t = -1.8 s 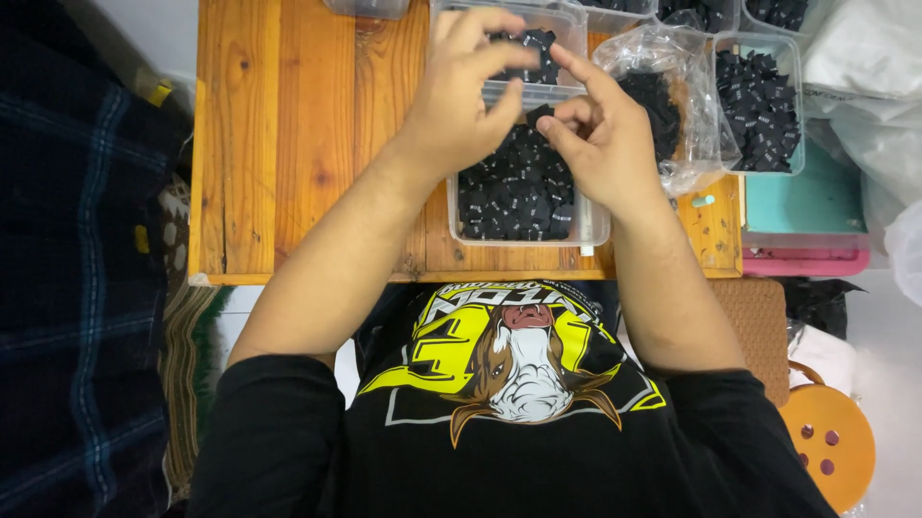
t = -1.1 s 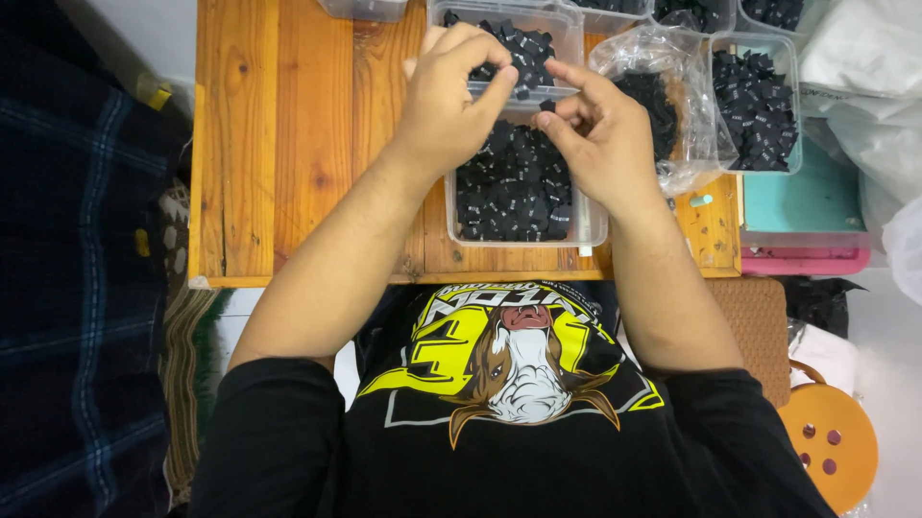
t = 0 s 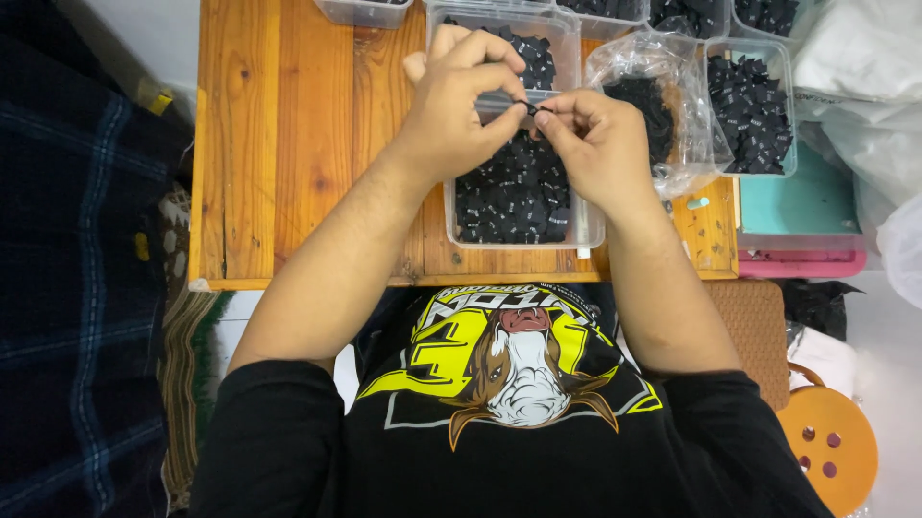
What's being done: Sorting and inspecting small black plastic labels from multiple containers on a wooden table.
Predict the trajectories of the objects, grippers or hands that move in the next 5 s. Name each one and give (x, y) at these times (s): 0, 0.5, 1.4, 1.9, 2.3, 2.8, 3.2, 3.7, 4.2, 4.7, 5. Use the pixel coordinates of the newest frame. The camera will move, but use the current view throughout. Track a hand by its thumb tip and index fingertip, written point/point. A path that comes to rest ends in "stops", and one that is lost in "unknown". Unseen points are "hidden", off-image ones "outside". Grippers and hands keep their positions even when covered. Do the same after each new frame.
small bunch of black labels: hidden hidden hidden hidden (515, 170) (539, 114) (535, 124) (537, 119) (536, 129) stops
small black label: hidden hidden hidden hidden hidden hidden hidden hidden (531, 129) (523, 96) (513, 85)
left hand: (522, 103)/(524, 106) (521, 89)/(533, 78) (541, 111)/(535, 115) (488, 52)/(495, 70) (505, 72)/(519, 62) (524, 103)/(517, 120) (506, 73)/(514, 84) (536, 118)/(524, 119) (532, 128)/(523, 137) (515, 94)/(515, 105) (508, 83)/(511, 92)
right hand: (540, 117)/(534, 113) (544, 114)/(553, 69) (530, 121)/(539, 129) (505, 169)/(512, 133) (514, 172)/(515, 169) (536, 120)/(537, 125) (530, 131)/(527, 132) (531, 125)/(528, 116) (524, 138)/(538, 63) (532, 131)/(560, 38) (534, 132)/(557, 42)

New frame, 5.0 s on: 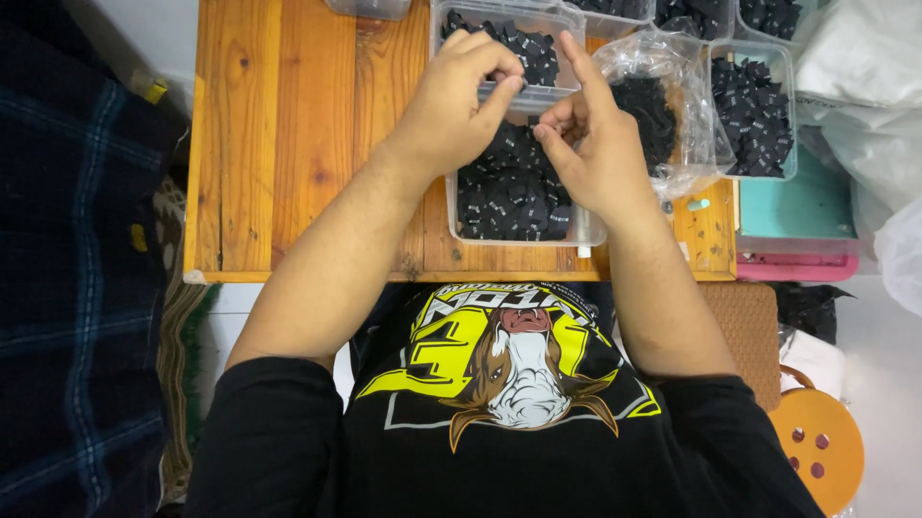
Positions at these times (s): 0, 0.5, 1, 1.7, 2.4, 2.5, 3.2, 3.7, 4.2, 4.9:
small bunch of black labels: hidden hidden hidden hidden hidden hidden (516, 168) (536, 124) (537, 130) (542, 111)
left hand: (514, 79)/(517, 88) (501, 69)/(504, 83) (526, 93)/(533, 95) (507, 59)/(514, 36) (547, 130)/(533, 130) (542, 108)/(530, 119) (498, 65)/(515, 68) (510, 115)/(513, 122) (524, 119)/(515, 127) (532, 117)/(519, 121)
right hand: (539, 129)/(566, 39) (535, 131)/(564, 38) (537, 130)/(567, 39) (540, 125)/(554, 59) (559, 108)/(581, 54) (559, 109)/(580, 56) (516, 175)/(525, 169) (540, 135)/(546, 142) (521, 141)/(529, 131) (543, 119)/(539, 133)

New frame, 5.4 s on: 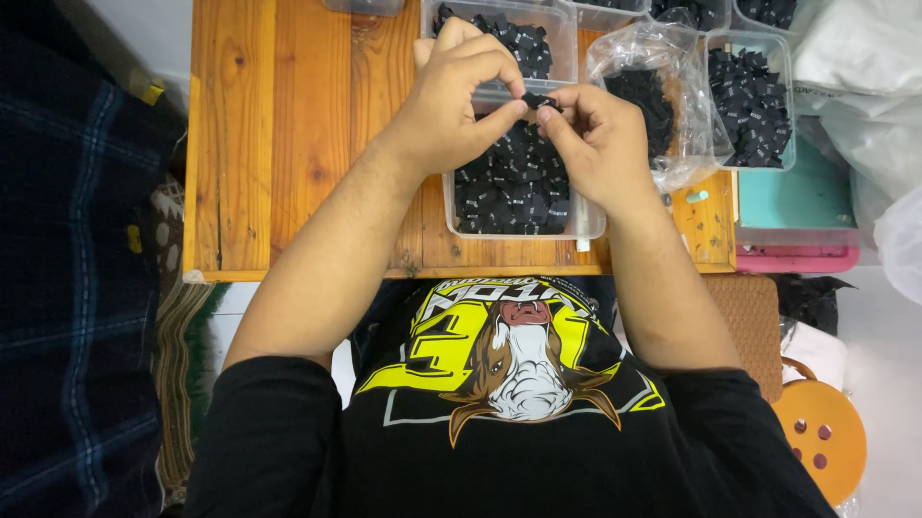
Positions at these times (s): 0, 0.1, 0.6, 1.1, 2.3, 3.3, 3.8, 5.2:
left hand: (527, 105)/(518, 105) (528, 109)/(521, 103) (527, 94)/(523, 103) (512, 67)/(513, 82) (522, 96)/(513, 104) (534, 101)/(525, 109) (505, 60)/(504, 69) (502, 65)/(518, 65)
right hand: (543, 112)/(539, 111) (542, 112)/(540, 114) (540, 111)/(541, 131) (537, 120)/(539, 138) (544, 111)/(537, 126) (542, 111)/(531, 129) (539, 114)/(535, 132) (510, 156)/(519, 146)

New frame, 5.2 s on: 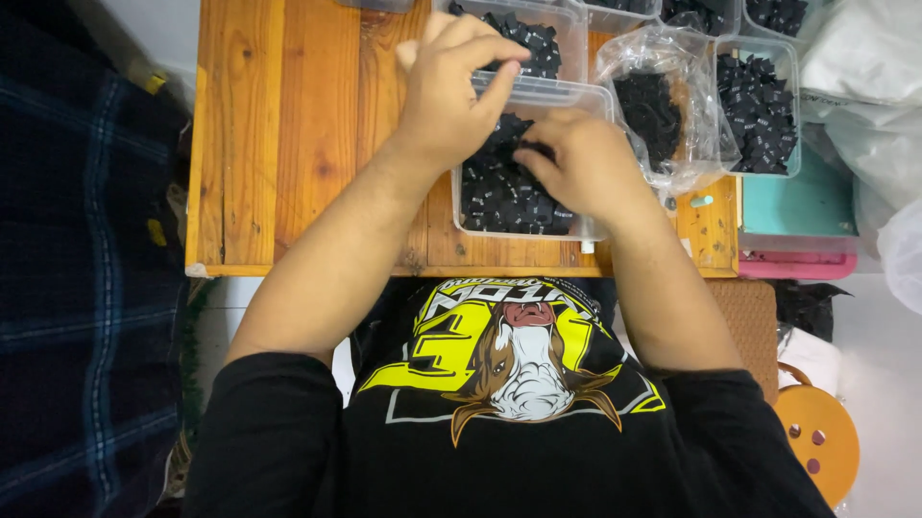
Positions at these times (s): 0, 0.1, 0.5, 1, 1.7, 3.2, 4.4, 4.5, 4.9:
handful of black labels: (530, 150) (546, 137) (557, 109) (553, 114) (558, 107) (553, 113) (553, 115) (554, 112) (556, 105)
left hand: (514, 63)/(529, 64) (517, 83)/(538, 91) (538, 111)/(529, 112) (523, 86)/(518, 98) (527, 88)/(519, 109) (502, 50)/(504, 55) (536, 102)/(532, 112) (539, 103)/(532, 111) (533, 91)/(526, 105)
right hand: (517, 156)/(526, 145) (525, 140)/(527, 129) (551, 113)/(550, 111) (546, 119)/(550, 127) (552, 115)/(551, 116) (542, 118)/(544, 121) (543, 119)/(545, 122) (546, 118)/(547, 121) (552, 112)/(544, 109)

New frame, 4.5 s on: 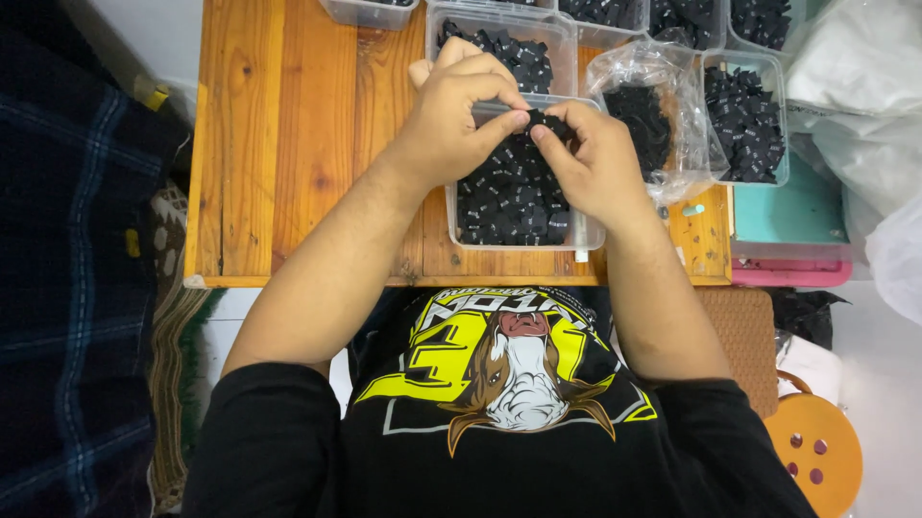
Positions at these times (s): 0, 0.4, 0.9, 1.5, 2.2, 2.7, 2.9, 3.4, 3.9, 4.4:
handful of black labels: (546, 124) (548, 118) (544, 135) (545, 129) (543, 134) (543, 134) (540, 143) (541, 142) (546, 125) (547, 125)
left hand: (530, 115)/(524, 124) (524, 104)/(518, 117) (504, 73)/(509, 79) (515, 88)/(523, 93) (519, 107)/(516, 122) (516, 105)/(513, 118) (509, 88)/(510, 103) (491, 67)/(499, 74) (525, 122)/(520, 128) (524, 110)/(516, 121)
right hand: (538, 130)/(539, 133) (544, 124)/(536, 121) (535, 139)/(535, 141) (537, 133)/(536, 136) (534, 136)/(535, 140) (533, 140)/(544, 149) (529, 146)/(544, 158) (529, 146)/(550, 163) (537, 132)/(558, 149) (539, 132)/(556, 149)

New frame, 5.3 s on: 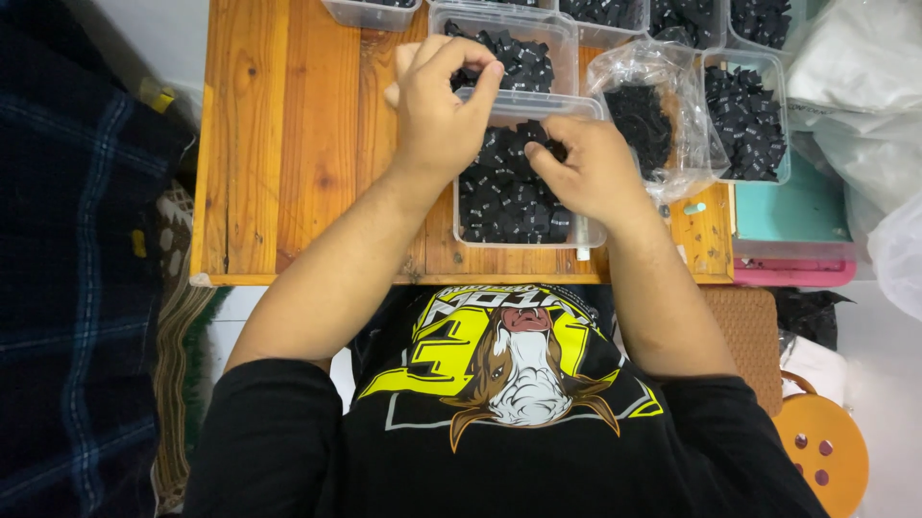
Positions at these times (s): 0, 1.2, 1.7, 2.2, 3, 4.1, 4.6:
handful of black labels: (543, 140) (545, 131) (553, 109) (562, 99) (552, 109) stops
left hand: (498, 68)/(501, 74) (506, 73)/(506, 82) (516, 115)/(519, 131) (526, 127)/(514, 141) (506, 81)/(512, 76) (524, 85)/(512, 99) (523, 109)/(532, 112)
right hand: (532, 145)/(568, 163) (540, 140)/(564, 161) (551, 121)/(545, 143) (560, 110)/(546, 123) (549, 122)/(542, 133) (553, 117)/(545, 130) (554, 116)/(545, 132)

